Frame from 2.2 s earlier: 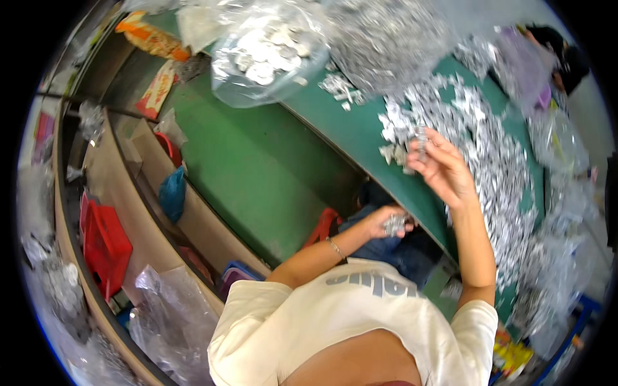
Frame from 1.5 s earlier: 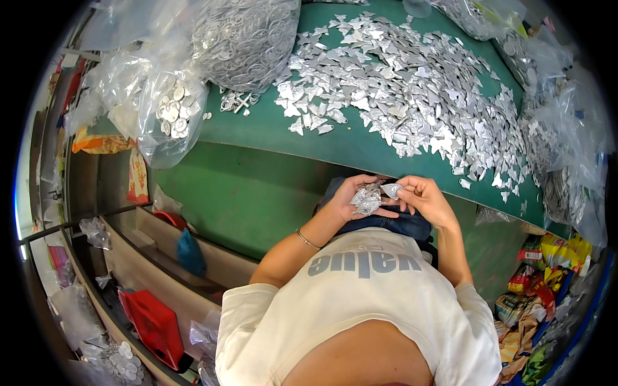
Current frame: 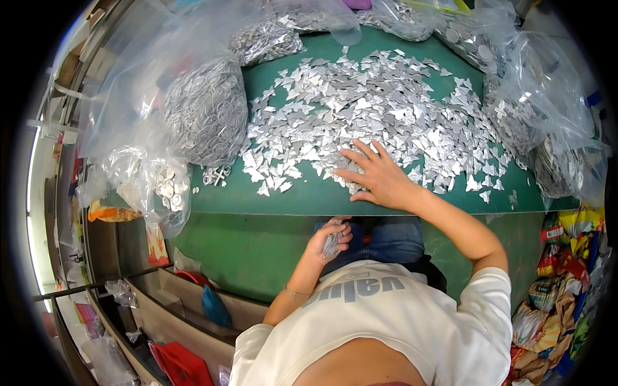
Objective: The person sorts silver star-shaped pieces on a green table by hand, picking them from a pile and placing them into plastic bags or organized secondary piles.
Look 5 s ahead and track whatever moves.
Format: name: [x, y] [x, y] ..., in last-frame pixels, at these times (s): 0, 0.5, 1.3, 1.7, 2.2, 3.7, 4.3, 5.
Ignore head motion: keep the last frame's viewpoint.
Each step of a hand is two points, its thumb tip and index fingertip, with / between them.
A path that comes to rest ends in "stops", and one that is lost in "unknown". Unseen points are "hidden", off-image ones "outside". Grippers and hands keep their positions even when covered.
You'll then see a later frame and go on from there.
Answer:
right hand: [354, 195]/[339, 171] [363, 149]/[359, 135] [366, 165]/[356, 133] [376, 127]/[378, 111] [410, 94]/[415, 85] [404, 103]/[402, 100] [408, 112]/[409, 115] [399, 139]/[408, 139]

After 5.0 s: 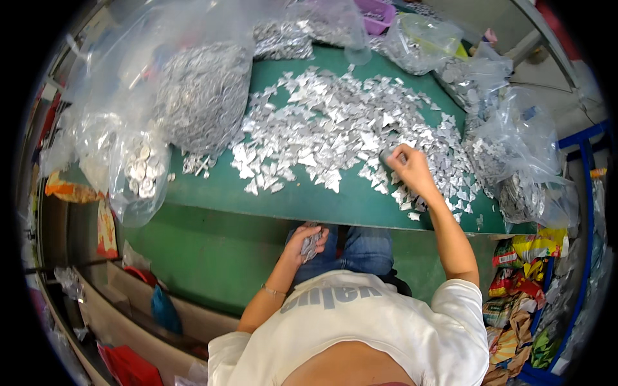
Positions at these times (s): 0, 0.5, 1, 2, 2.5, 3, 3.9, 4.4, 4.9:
handful of silver metal pieces: [309, 246] [323, 251] [328, 261] [322, 270] [297, 262] [295, 257] [309, 251] stops
round silver medallion: hidden [361, 232] [366, 237] [385, 210] [385, 211] [405, 194] [291, 182] [264, 181] [256, 181]
silver star-shaped piece: [387, 155] [345, 244] [343, 245] hidden hidden hidden hidden hidden hidden
left hand: [319, 228]/[323, 222] [328, 229]/[338, 230] [327, 224]/[353, 238] [319, 247]/[333, 257] [297, 237]/[300, 242] [293, 234]/[298, 238] [302, 228]/[310, 231] stops
right hand: [390, 159]/[397, 160] [346, 238]/[348, 236] [348, 242]/[341, 234] [371, 202]/[365, 206] [375, 200]/[366, 203] [412, 202]/[405, 162] [299, 184]/[279, 181] [275, 172]/[252, 187] [259, 174]/[243, 182]

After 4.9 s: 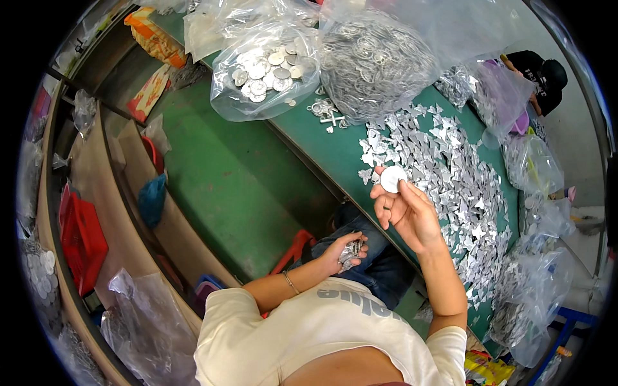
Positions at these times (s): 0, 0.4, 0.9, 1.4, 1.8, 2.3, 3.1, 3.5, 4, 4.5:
handful of silver metal pieces: [350, 255] [348, 254] [347, 254] [343, 252] [337, 249] [342, 249] [344, 270] [346, 264] [410, 281] [515, 310]
round silver medallion: [393, 179] [397, 183] [428, 188] [457, 197] [501, 154] hidden hidden hidden hidden hidden
left hand: [359, 232]/[363, 239] [358, 232]/[362, 239] [357, 232]/[360, 239] [353, 231]/[357, 238] [347, 228]/[351, 235] [351, 230]/[358, 237] [354, 247]/[358, 257] [356, 243]/[362, 251] [426, 259]/[427, 272] [528, 311]/[522, 315]
right hand: [404, 178]/[377, 169] [400, 198]/[391, 166] [424, 195]/[429, 174] [456, 200]/[454, 192] [503, 159]/[499, 151] [492, 191]/[488, 183] [359, 285]/[360, 279] [368, 279]/[367, 275] [448, 286]/[450, 286] [474, 285]/[481, 287]

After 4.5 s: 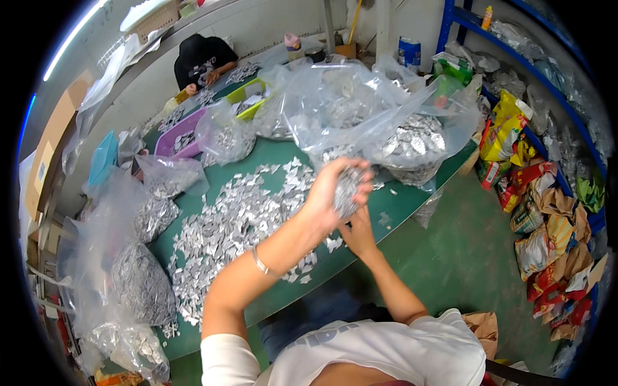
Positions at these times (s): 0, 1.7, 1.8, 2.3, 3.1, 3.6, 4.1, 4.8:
pile of silver star-shaped pieces: [241, 227] [258, 233] [257, 233] [252, 237] [260, 241] [257, 241] [253, 242] [250, 243]
left hand: [357, 161]/[365, 166] [253, 255]/[260, 240] [252, 258]/[260, 243] [253, 269]/[251, 252] [239, 231]/[232, 216] [229, 256]/[229, 246] [240, 271]/[239, 259] [254, 296]/[246, 278]
right hand: [337, 221]/[341, 210] [262, 302]/[247, 282] [263, 303]/[248, 285] [290, 235]/[283, 215] [253, 236]/[242, 213] [282, 235]/[275, 227] [262, 253]/[253, 247] [271, 250]/[262, 244]

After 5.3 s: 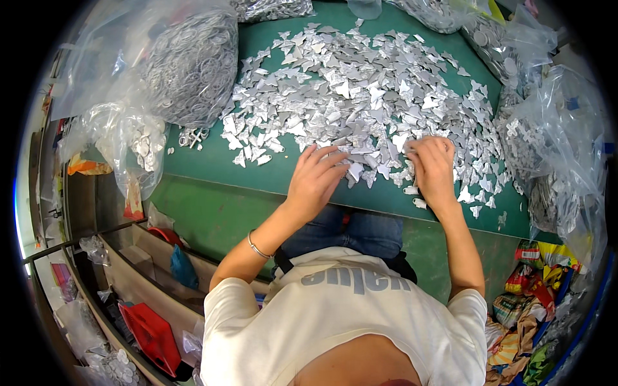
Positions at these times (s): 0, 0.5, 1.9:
left hand: [338, 175]/[347, 166] [351, 170]/[353, 155] [355, 155]/[353, 141]
right hand: [412, 155]/[411, 145] [392, 164]/[396, 153] [435, 134]/[428, 137]

